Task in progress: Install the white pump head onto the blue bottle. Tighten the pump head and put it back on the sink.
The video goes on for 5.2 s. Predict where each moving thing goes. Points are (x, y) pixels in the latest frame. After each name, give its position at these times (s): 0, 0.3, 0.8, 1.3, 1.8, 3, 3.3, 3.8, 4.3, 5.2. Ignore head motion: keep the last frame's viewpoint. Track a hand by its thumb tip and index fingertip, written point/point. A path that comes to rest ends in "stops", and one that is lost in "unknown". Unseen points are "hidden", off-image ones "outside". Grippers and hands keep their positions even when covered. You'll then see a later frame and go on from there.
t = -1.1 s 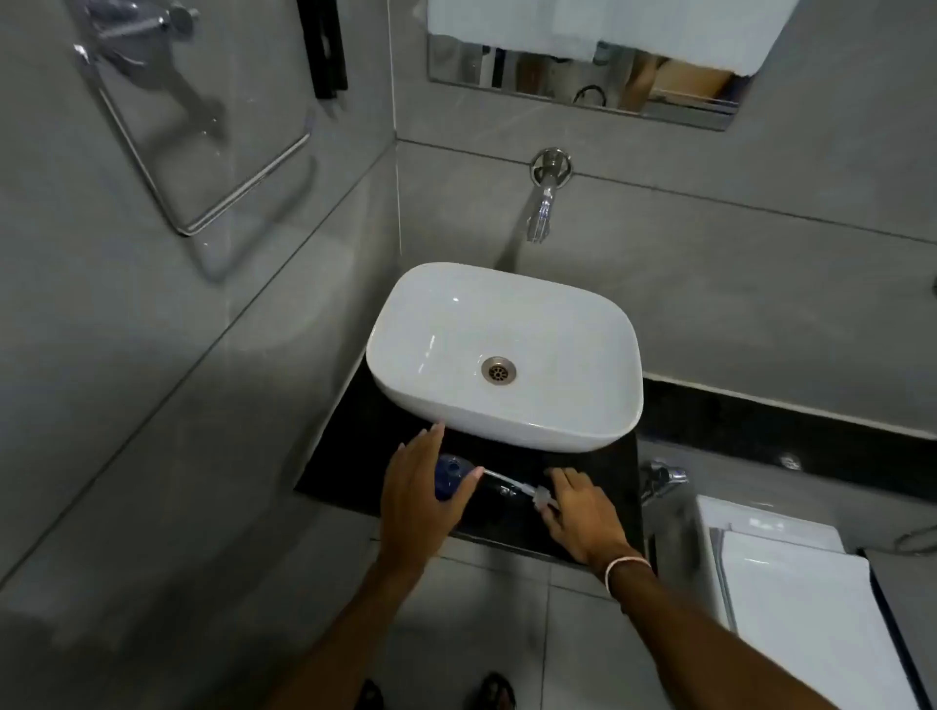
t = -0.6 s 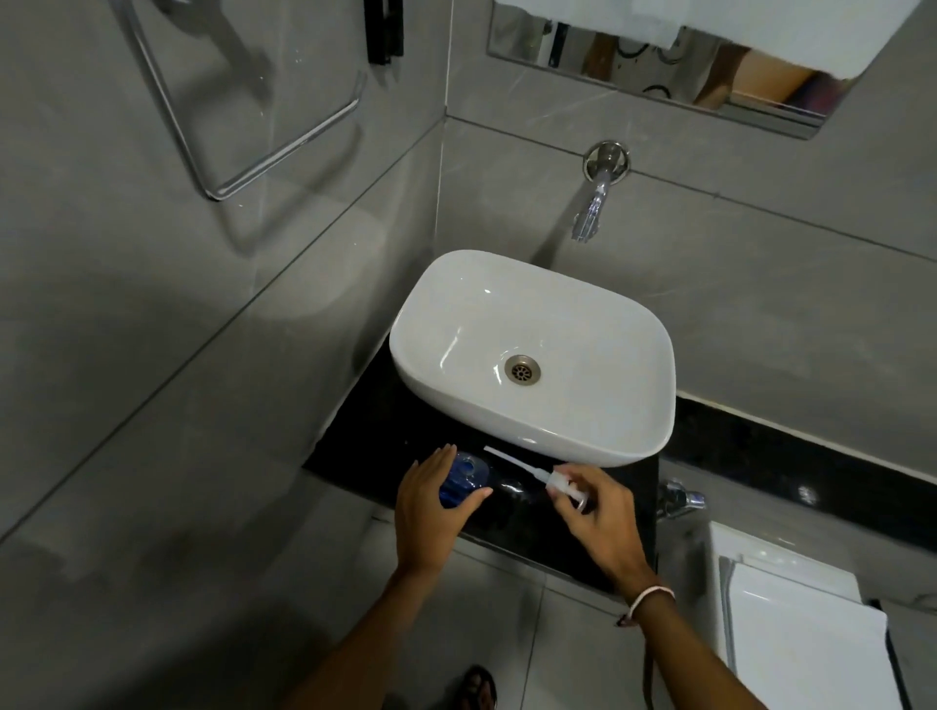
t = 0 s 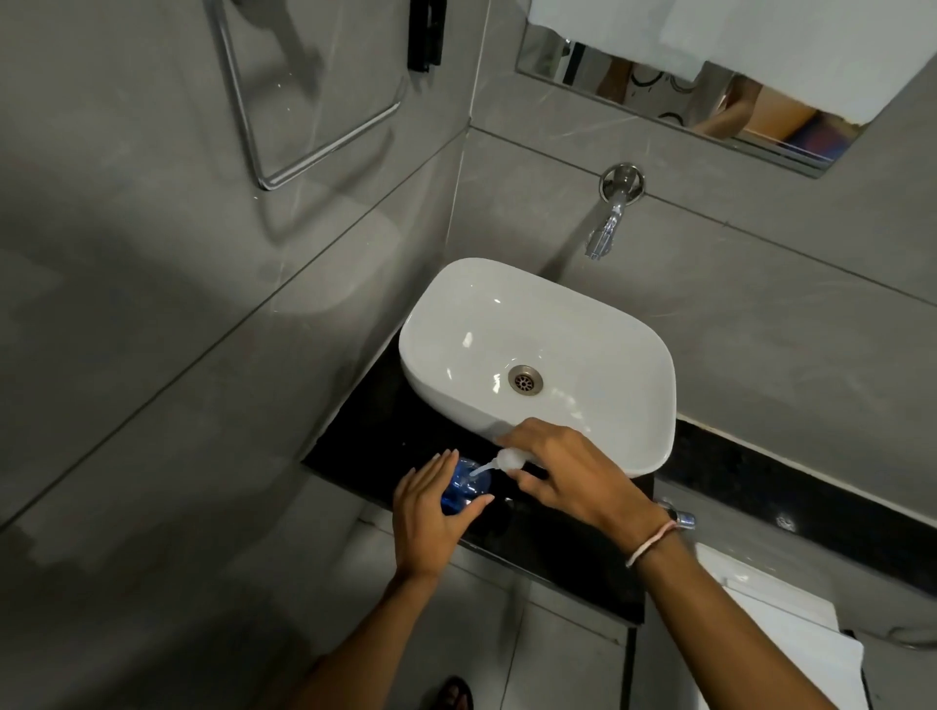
white pump head: (507, 460) (476, 453) (472, 468) stops
right hand: (509, 469)/(491, 444) (492, 461)/(478, 458) (464, 486)/(473, 465) (453, 471)/(475, 462) (457, 487)/(469, 458) (465, 487)/(479, 456) (458, 481)/(471, 457) (460, 483)/(463, 459) (462, 481)/(462, 458) (481, 470)/(478, 443)

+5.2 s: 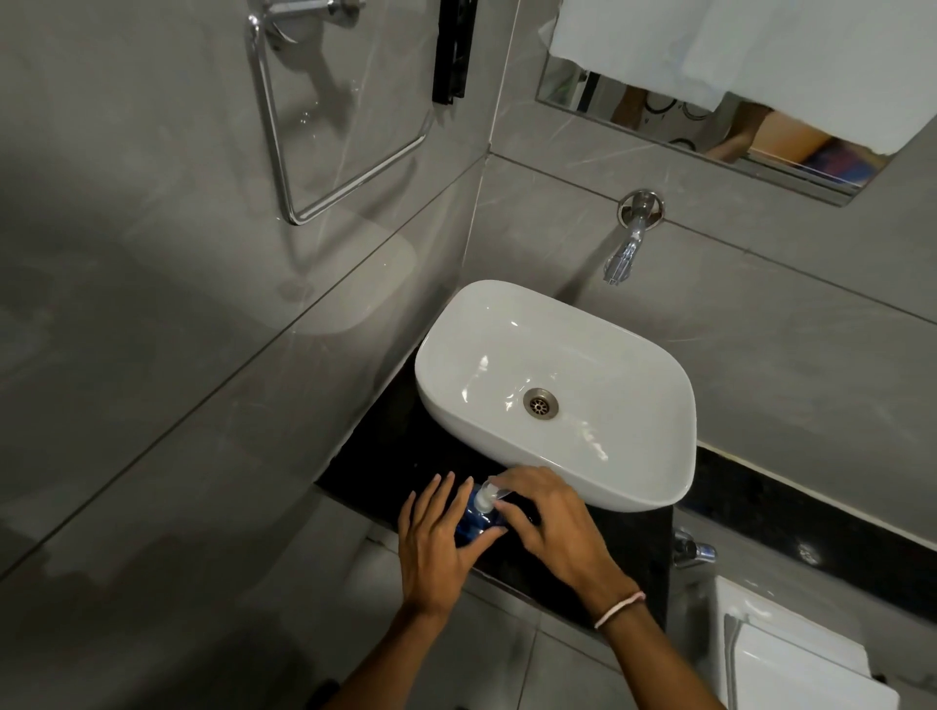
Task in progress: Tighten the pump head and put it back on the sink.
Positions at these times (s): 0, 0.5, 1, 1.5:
blue bottle: (476, 520) (474, 520) (477, 519) (388, 463)
white pump head: (488, 496) (487, 498) (488, 497) (401, 442)
left hand: (500, 526)/(466, 484) (498, 526)/(466, 484) (503, 531)/(467, 485) (412, 480)/(391, 446)
right hand: (496, 499)/(493, 470) (486, 514)/(489, 490) (509, 499)/(509, 490) (417, 453)/(419, 458)

